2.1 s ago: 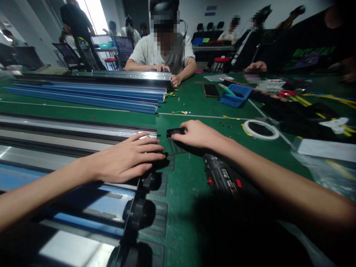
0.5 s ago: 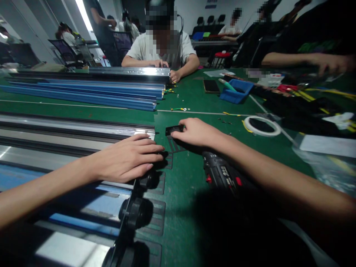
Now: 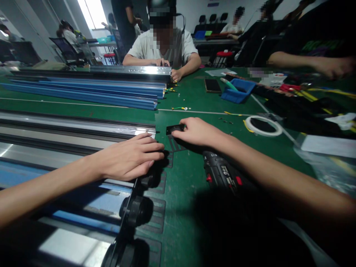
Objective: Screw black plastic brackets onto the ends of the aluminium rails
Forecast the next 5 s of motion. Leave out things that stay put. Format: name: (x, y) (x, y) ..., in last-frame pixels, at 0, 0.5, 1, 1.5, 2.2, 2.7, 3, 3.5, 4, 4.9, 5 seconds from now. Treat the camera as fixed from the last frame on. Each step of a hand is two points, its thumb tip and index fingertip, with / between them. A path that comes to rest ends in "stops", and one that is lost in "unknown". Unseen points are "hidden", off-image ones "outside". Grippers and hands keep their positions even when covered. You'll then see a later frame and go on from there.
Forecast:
left hand: (151, 164)/(164, 161) (147, 166)/(166, 160) (142, 168)/(153, 169) (144, 167)/(149, 169) (137, 194)/(157, 175) (137, 186)/(159, 167) (144, 190)/(151, 170) (141, 198)/(152, 170) (142, 193)/(153, 162) (90, 197)/(106, 181) (93, 199)/(108, 179)
right hand: (172, 132)/(181, 135) (172, 132)/(181, 134) (172, 132)/(181, 135) (172, 132)/(181, 135) (172, 133)/(181, 134) (172, 133)/(181, 135) (172, 133)/(181, 134) (172, 133)/(181, 134) (172, 133)/(181, 134) (158, 161)/(164, 152) (157, 161)/(166, 154)

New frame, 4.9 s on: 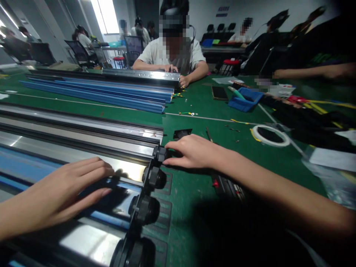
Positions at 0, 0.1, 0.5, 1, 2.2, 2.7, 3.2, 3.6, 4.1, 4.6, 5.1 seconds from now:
black plastic end bracket: (181, 134) (181, 134) (181, 134) (181, 134) (183, 137) (183, 137) (182, 138) (174, 136) (163, 137) stops
left hand: (102, 192)/(116, 178) (104, 194)/(118, 176) (107, 194)/(121, 175) (107, 193)/(119, 176) (147, 139)/(148, 139) (159, 139)/(164, 148) (159, 136)/(161, 144) (149, 123)/(149, 120) (150, 125)/(146, 131) (149, 123)/(150, 125) (160, 131)/(164, 126)
right hand: (166, 163)/(171, 154) (165, 162)/(173, 156) (163, 162)/(172, 158) (161, 158)/(166, 150) (180, 135)/(193, 141) (180, 136)/(191, 141) (180, 136)/(192, 141) (175, 138)/(178, 140) (164, 140)/(164, 138) (174, 125)/(173, 130) (181, 126)/(177, 124)

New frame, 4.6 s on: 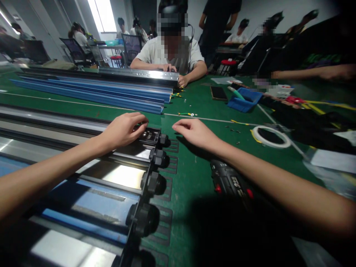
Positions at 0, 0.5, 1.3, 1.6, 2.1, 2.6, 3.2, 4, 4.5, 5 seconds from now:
black and red cordless drill: (240, 193) (240, 193) (240, 193) (240, 193) (240, 193) (240, 193) (240, 193) (240, 194) (237, 193) (301, 161)
left hand: (147, 125)/(148, 126) (159, 134)/(163, 128) (159, 137)/(165, 133) (160, 135)/(164, 130) (161, 135)/(163, 130) (161, 135)/(164, 131) (161, 135)/(163, 131) (150, 127)/(158, 123) (147, 123)/(154, 119) (147, 124)/(154, 118)
right hand: (173, 127)/(172, 132) (181, 127)/(177, 126) (207, 122)/(208, 124) (205, 126)/(203, 127) (206, 128)/(203, 129) (210, 130)/(206, 128) (210, 114)/(208, 120) (248, 217)/(227, 167) (263, 213)/(232, 168) (268, 177)/(258, 151)

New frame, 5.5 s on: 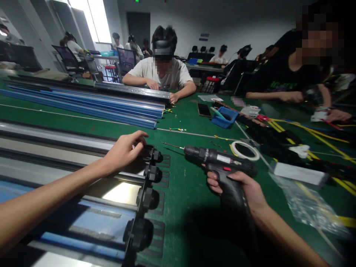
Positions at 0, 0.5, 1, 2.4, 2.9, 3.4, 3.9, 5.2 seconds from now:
black and red cordless drill: (228, 174) (223, 171) (222, 171) (218, 164) stops
left hand: (143, 143)/(149, 138) (142, 149)/(143, 151) (147, 153)/(139, 163) (151, 157)/(140, 164) (152, 157)/(141, 164) (143, 148)/(152, 141) (149, 151)/(156, 149) (149, 149)/(151, 151)
right hand: (230, 177)/(213, 169) (224, 172)/(210, 170) (224, 173)/(209, 171) (216, 165)/(207, 164) (217, 166)/(205, 164) stops

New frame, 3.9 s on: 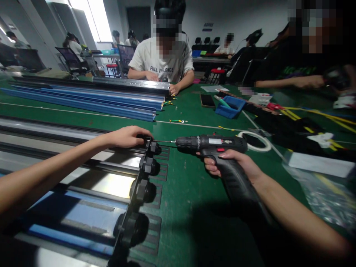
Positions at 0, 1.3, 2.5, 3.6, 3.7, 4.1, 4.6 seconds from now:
left hand: (145, 142)/(154, 141) (146, 140)/(148, 143) (147, 137)/(149, 142) (156, 149)/(150, 142) (154, 149)/(149, 142) stops

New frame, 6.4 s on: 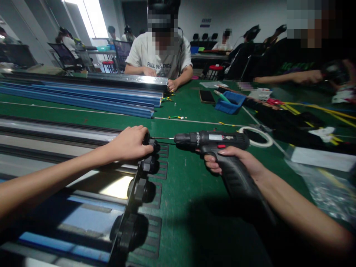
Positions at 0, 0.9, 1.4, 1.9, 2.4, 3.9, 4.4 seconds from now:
black and red cordless drill: (222, 151) (222, 151) (222, 150) (222, 151) (222, 151) (230, 151) (237, 152)
right hand: (219, 153)/(209, 151) (220, 152)/(202, 152) (219, 152)/(204, 152) (220, 152)/(209, 159) (218, 152)/(210, 158) (231, 153)/(221, 156) (237, 154)/(229, 159)

